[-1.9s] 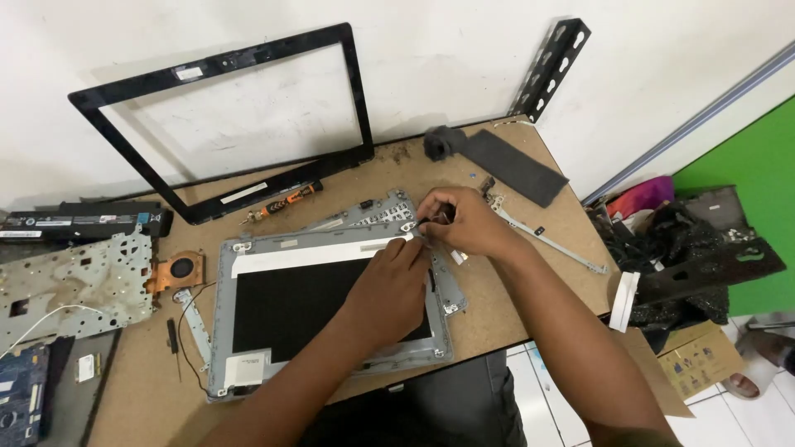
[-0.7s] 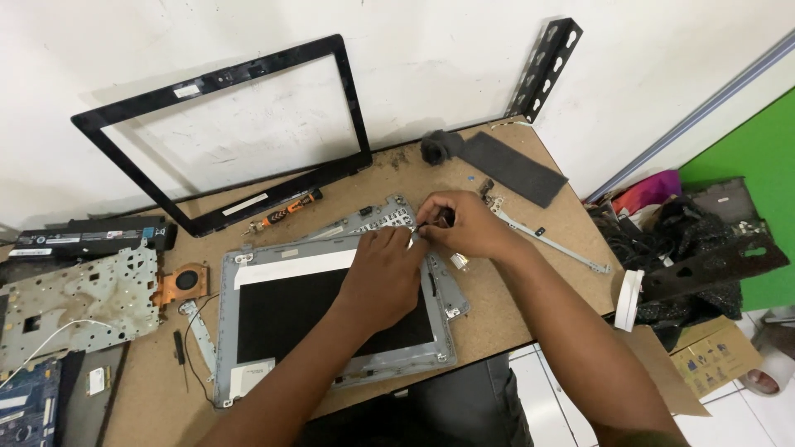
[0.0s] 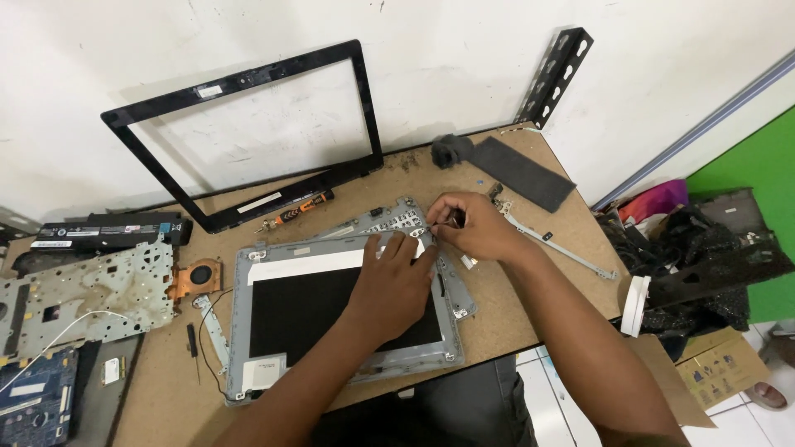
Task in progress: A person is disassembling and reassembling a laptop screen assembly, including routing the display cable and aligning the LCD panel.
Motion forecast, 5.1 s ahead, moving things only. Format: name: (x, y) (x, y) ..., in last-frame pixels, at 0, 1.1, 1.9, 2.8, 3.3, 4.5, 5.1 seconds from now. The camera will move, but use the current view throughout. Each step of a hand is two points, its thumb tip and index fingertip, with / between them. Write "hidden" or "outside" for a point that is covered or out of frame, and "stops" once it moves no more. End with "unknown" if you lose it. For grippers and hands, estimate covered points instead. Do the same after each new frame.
left hand: (428, 271)/(435, 251) (427, 272)/(430, 252) (426, 273)/(431, 251) (428, 272)/(429, 248) (424, 252)/(425, 248) (430, 243)/(424, 245) (432, 244)/(424, 245)

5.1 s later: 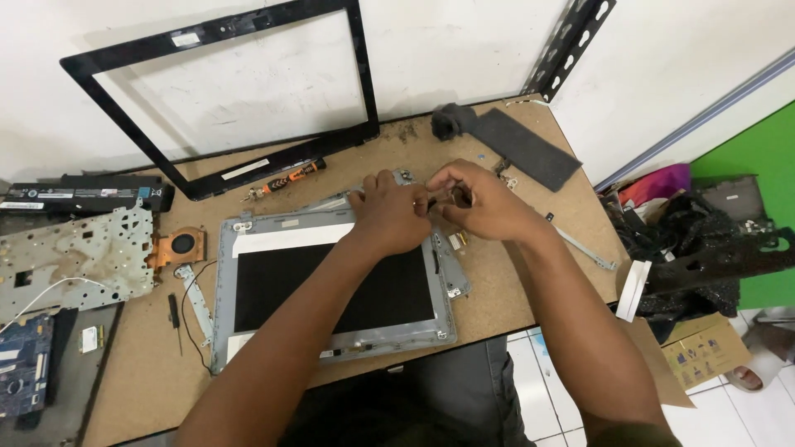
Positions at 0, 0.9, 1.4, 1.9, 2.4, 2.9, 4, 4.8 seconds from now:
left hand: (428, 219)/(419, 220) (412, 231)/(412, 224) stops
right hand: (439, 208)/(431, 189) (431, 222)/(425, 193) (429, 221)/(417, 193) (429, 222)/(415, 189) (422, 223)/(426, 200) (432, 221)/(430, 199) (430, 229)/(418, 203) (429, 228)/(418, 201)

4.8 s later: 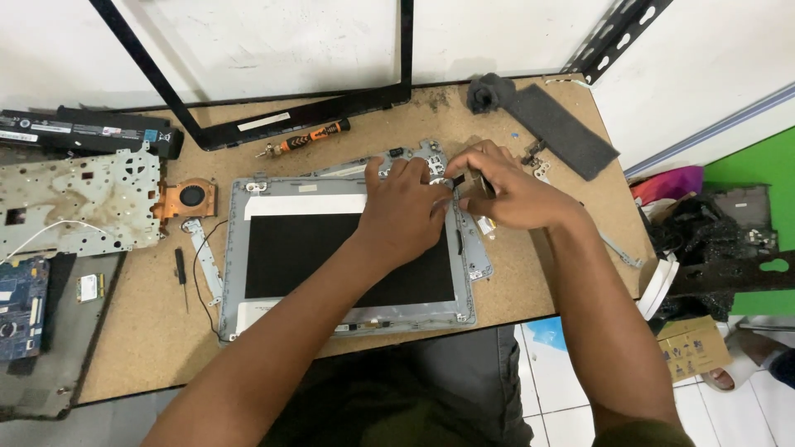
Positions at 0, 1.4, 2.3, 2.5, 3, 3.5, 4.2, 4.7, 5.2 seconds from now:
display cable with connector: (484, 183) (465, 180) (464, 178) (483, 176) stops

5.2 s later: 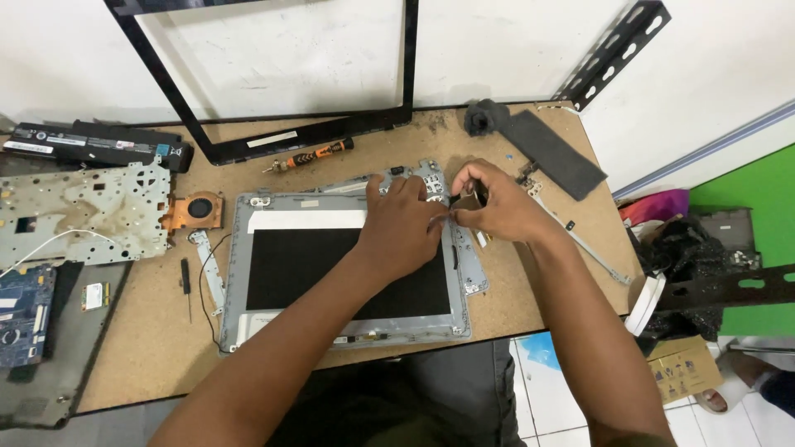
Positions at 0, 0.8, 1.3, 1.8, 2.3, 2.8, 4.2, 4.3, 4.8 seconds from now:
left hand: (438, 220)/(442, 217) (438, 230)/(443, 215) (439, 233)/(444, 215) (440, 233)/(443, 214) (440, 233)/(443, 215) (439, 234)/(443, 214) (566, 253)/(559, 219) (571, 260)/(550, 218) (564, 278)/(551, 231)
right hand: (453, 218)/(456, 195) (460, 205)/(455, 191) (464, 199)/(457, 187) (466, 200)/(458, 186) (465, 202)/(459, 184) (467, 199)/(464, 186) (548, 218)/(551, 206) (549, 225)/(554, 214) (535, 235)/(538, 240)

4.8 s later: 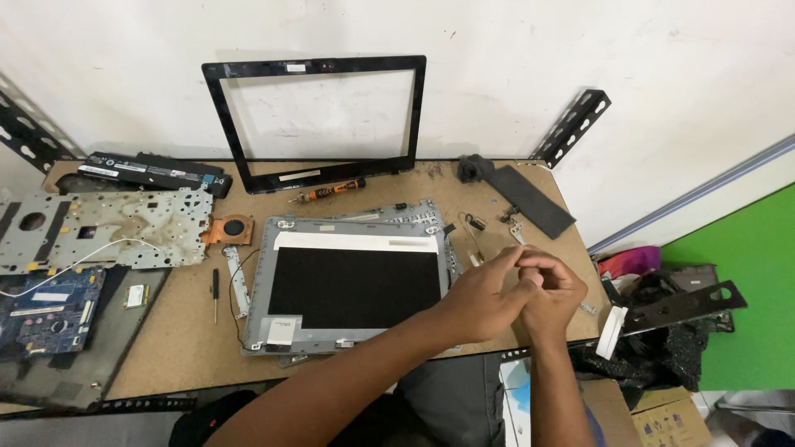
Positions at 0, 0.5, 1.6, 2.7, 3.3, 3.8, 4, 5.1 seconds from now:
left hand: (536, 281)/(527, 252) (537, 294)/(516, 247) (530, 306)/(508, 257) (523, 258)/(544, 235) (581, 287)/(566, 239) (570, 317)/(561, 274) (577, 292)/(563, 248) (386, 238)/(380, 206)
right hand: (516, 259)/(518, 263) (518, 261)/(516, 270) (505, 272)/(515, 269) (545, 297)/(543, 256) (568, 284)/(553, 239) (576, 284)/(562, 242) (580, 287)/(561, 242) (524, 270)/(513, 255)

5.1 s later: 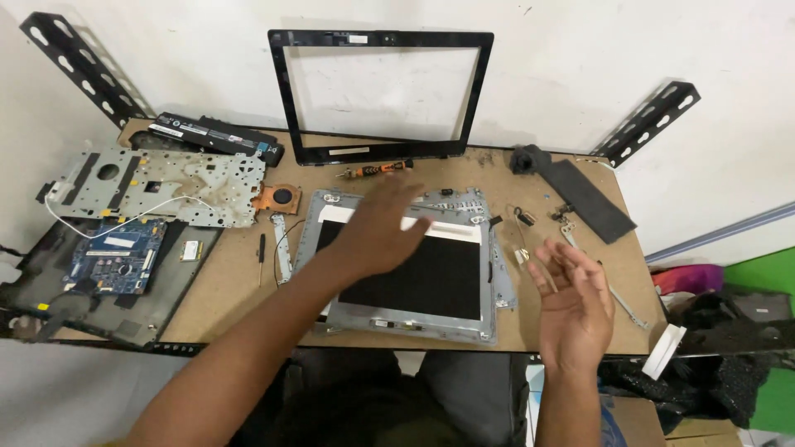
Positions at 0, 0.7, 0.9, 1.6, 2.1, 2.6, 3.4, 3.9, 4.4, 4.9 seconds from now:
thin black antenna wire: (275, 255) (275, 255) (275, 255) (275, 255) (289, 238) (290, 226) (256, 229) (245, 226) (293, 194) (315, 200)
left hand: (431, 220)/(427, 187) (308, 253)/(323, 234) (319, 266)/(326, 239) (286, 260)/(299, 241) (299, 252)/(295, 224) (293, 226)/(296, 199) (266, 236)/(258, 219) (260, 219)/(243, 207) (308, 204)/(302, 179) (326, 206)/(328, 194)
right hand: (576, 270)/(566, 253) (491, 273)/(491, 250) (491, 273)/(491, 250) (501, 246)/(504, 231) (468, 277)/(465, 266) (437, 323)/(436, 296) (447, 327)/(442, 315) (448, 327)/(441, 317) (442, 321)/(435, 311) (335, 357)/(328, 330)

